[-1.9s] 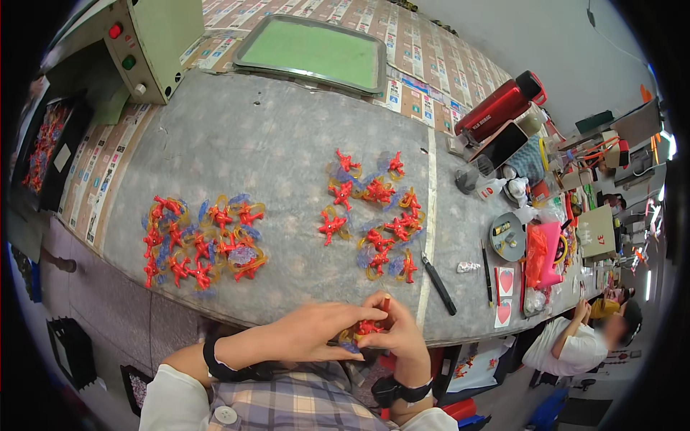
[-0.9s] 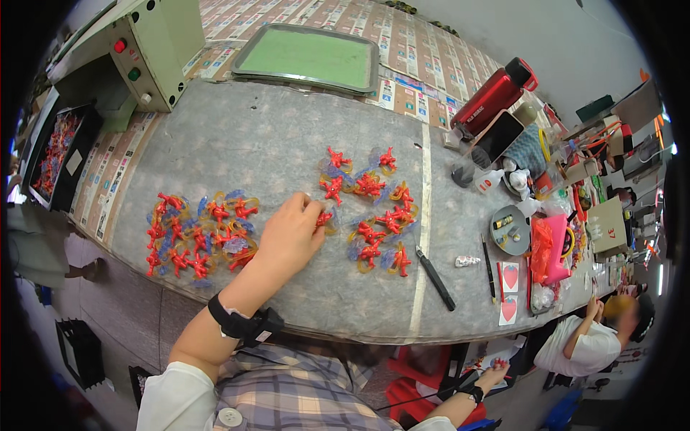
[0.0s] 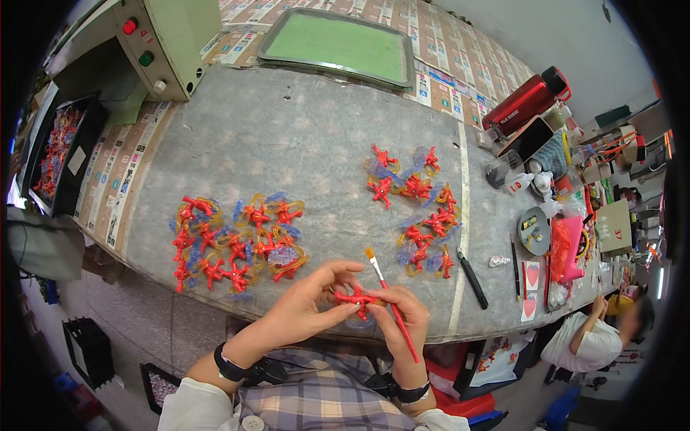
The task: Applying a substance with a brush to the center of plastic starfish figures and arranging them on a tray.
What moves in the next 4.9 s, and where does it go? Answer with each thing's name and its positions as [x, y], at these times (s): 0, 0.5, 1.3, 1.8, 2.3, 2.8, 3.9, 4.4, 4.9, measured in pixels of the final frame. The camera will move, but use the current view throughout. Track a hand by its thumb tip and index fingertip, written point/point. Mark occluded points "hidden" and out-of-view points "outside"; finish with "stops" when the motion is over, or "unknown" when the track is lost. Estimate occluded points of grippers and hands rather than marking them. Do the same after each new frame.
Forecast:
red-handled paintbrush: [392, 305] [400, 308] [449, 334] [396, 309] [426, 333] [430, 335] [552, 173] [551, 170] [383, 197]
red plastic starfish figure: [357, 301] [365, 302] [358, 300] [361, 309] [352, 304] [353, 303] [320, 272] [319, 262] [317, 252]
left hand: [353, 312]/[357, 267] [364, 336]/[367, 277] [355, 332]/[361, 282] [355, 325]/[369, 278] [355, 327]/[353, 257] [356, 321]/[352, 263] [320, 281]/[331, 254] [342, 284]/[356, 268] [347, 300]/[359, 285]
right hand: [369, 305]/[370, 291] [382, 305]/[381, 292] [430, 327]/[417, 320] [362, 314]/[376, 304] [403, 332]/[406, 313] [383, 321]/[390, 316] [550, 164]/[545, 169] [543, 152]/[534, 154] [380, 206]/[382, 195]

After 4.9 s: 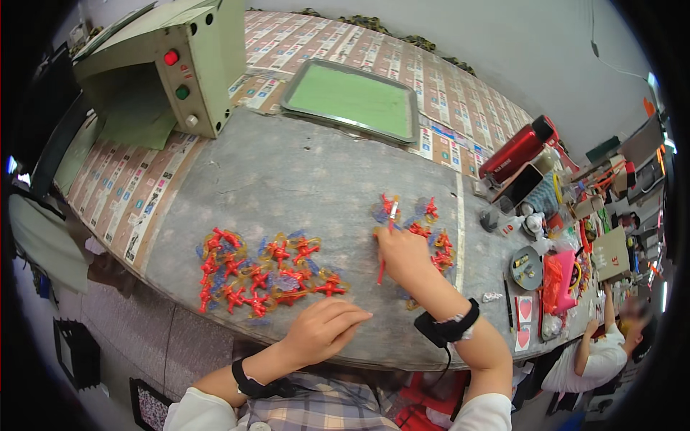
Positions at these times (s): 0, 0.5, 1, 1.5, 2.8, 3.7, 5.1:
red-handled paintbrush: [387, 241] [400, 330] [404, 332] [413, 334] [412, 338] [440, 357] [394, 354]
red plastic starfish figure: [383, 234] [373, 325] [362, 322] [371, 323] [366, 335] [363, 328] [362, 335]
left hand: [354, 328]/[366, 315] [370, 340]/[383, 307] [349, 310]/[370, 300] [364, 349]/[370, 300] [360, 362]/[370, 322] [355, 354]/[365, 308] [360, 356]/[365, 299]
right hand: [384, 249]/[386, 239] [372, 326]/[371, 308] [373, 330]/[376, 316] [382, 328]/[385, 318] [380, 339]/[382, 332] [408, 339]/[407, 341] [364, 344]/[377, 337]

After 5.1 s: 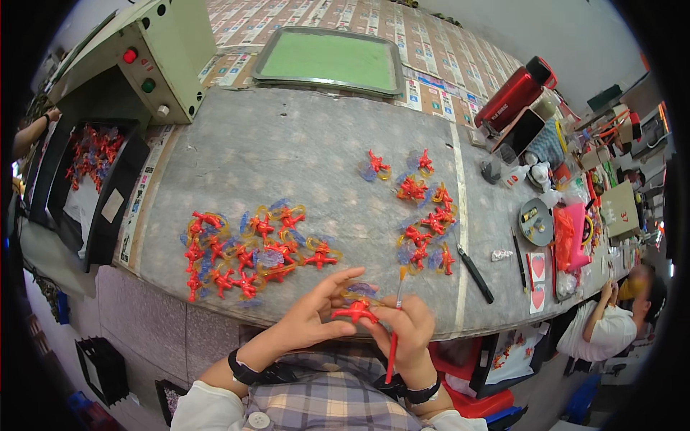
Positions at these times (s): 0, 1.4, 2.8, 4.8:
red-handled paintbrush: [396, 326] [448, 311] [389, 354] [413, 319]
red plastic starfish figure: [357, 308] [357, 309] [320, 275] [320, 275]
red plastic starfish figure: [376, 164] [376, 164] [362, 294] [360, 303]
left hand: [358, 331]/[359, 268] [366, 331]/[350, 262] [361, 326]/[360, 270] [356, 333]/[355, 282]
right hand: [362, 318]/[374, 309] [403, 293]/[400, 294] [372, 321]/[374, 302] [384, 295]/[383, 296]

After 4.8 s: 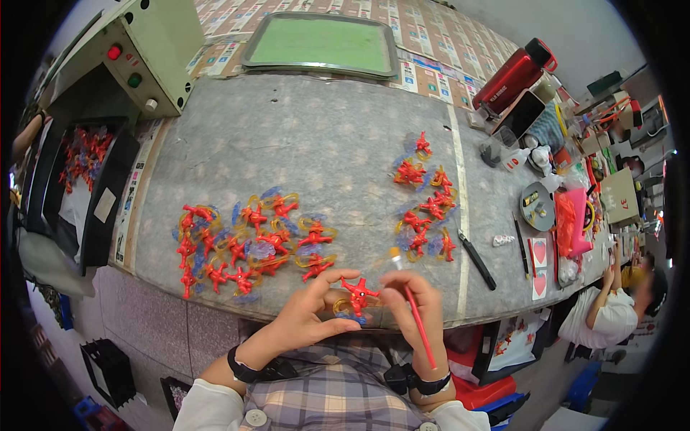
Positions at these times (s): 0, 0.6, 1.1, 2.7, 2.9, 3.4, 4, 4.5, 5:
red-handled paintbrush: [414, 309] [436, 318] [420, 306] [428, 312] [432, 306] [410, 263] [385, 327] [411, 318] [428, 348]
red plastic starfish figure: [358, 294] [357, 298] [360, 296] [354, 303] [355, 301] [329, 265] [317, 268] stops
red plastic starfish figure: [418, 241] [418, 241] [418, 241] [418, 241] [418, 241] [415, 243] [371, 285] [363, 294] [357, 290]
left hand: [355, 325]/[353, 271] [357, 327]/[354, 270] [359, 329]/[357, 274] [359, 319]/[354, 260] [361, 319]/[359, 263] [332, 286]/[339, 262] [369, 322]/[368, 263] [353, 319]/[359, 268] [351, 313]/[355, 262]
right hand: [383, 284]/[383, 285] [376, 309]/[382, 311] [382, 293]/[390, 289] [385, 295]/[385, 303] [374, 294]/[377, 298] [398, 248]/[413, 237] [372, 318]/[363, 299] [383, 302]/[386, 286] [380, 320]/[393, 324]

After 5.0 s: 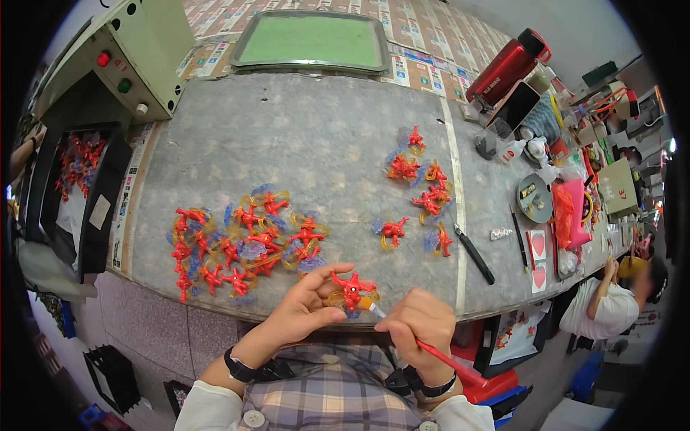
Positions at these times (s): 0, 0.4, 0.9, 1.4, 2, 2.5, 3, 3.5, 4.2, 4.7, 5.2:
red-handled paintbrush: [425, 347] [434, 316] [390, 327] [417, 342] [445, 316] [443, 319] [447, 318] [399, 269] [395, 334] [405, 311] [405, 309]
red plastic starfish figure: [351, 290] [353, 292] [354, 293] [345, 300] [353, 302] [354, 305] [353, 304] [336, 271] [314, 258] stops
red plastic starfish figure: [392, 230] [392, 230] [392, 230] [392, 230] [392, 230] [392, 230] [392, 230] [392, 237] [359, 300] [351, 290] [349, 291]
left hand: [346, 313]/[350, 261] [346, 317]/[352, 266] [351, 318]/[360, 266] [354, 320]/[354, 264] [364, 324]/[361, 266] [366, 327]/[357, 264] [365, 322]/[365, 273] [339, 288]/[347, 270] [332, 292]/[356, 274] [346, 316]/[348, 269] [348, 321]/[348, 270]
right hand: [375, 320]/[388, 324] [404, 292]/[398, 288] [363, 310]/[371, 306] [371, 322]/[372, 315] [397, 288]/[395, 306] [400, 292]/[399, 306] [393, 300]/[398, 304] [385, 256]/[393, 250] [360, 333]/[366, 321] [369, 309]/[375, 298] [372, 303]/[375, 285]

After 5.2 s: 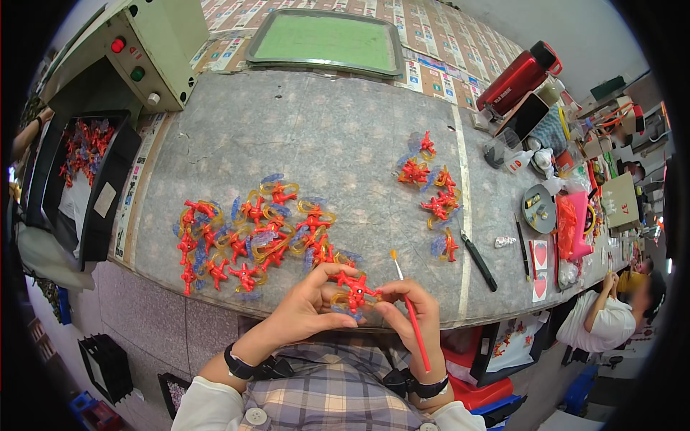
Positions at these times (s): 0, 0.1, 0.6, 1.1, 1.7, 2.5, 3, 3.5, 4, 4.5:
red-handled paintbrush: [411, 310] [421, 307] [441, 296] [415, 315] [388, 323] [441, 322] [383, 316] [424, 319] [471, 276] [456, 289]
red plastic starfish figure: [357, 291] [359, 291] [358, 297] [365, 303] [356, 301] [353, 297] [361, 296] [357, 294] [366, 289] [374, 256]
red plastic starfish figure: [448, 246] [448, 246] [448, 246] [448, 246] [448, 246] [448, 246] [448, 246] [448, 246] [449, 246] [438, 266]
left hand: [354, 320]/[356, 270] [356, 322]/[355, 271] [360, 329]/[359, 273] [359, 333]/[364, 283] [364, 325]/[355, 254] [362, 315]/[349, 260] [355, 311]/[359, 270] [354, 303]/[363, 279] [367, 300]/[377, 268] [372, 292]/[393, 263]
right hand: [378, 303]/[382, 285] [390, 295]/[391, 279] [385, 290]/[383, 292] [376, 303]/[380, 299] [368, 309]/[372, 296] [393, 303]/[392, 300] [354, 300]/[368, 293] [385, 312]/[389, 297] [452, 252]/[468, 239] [417, 281]/[442, 251]

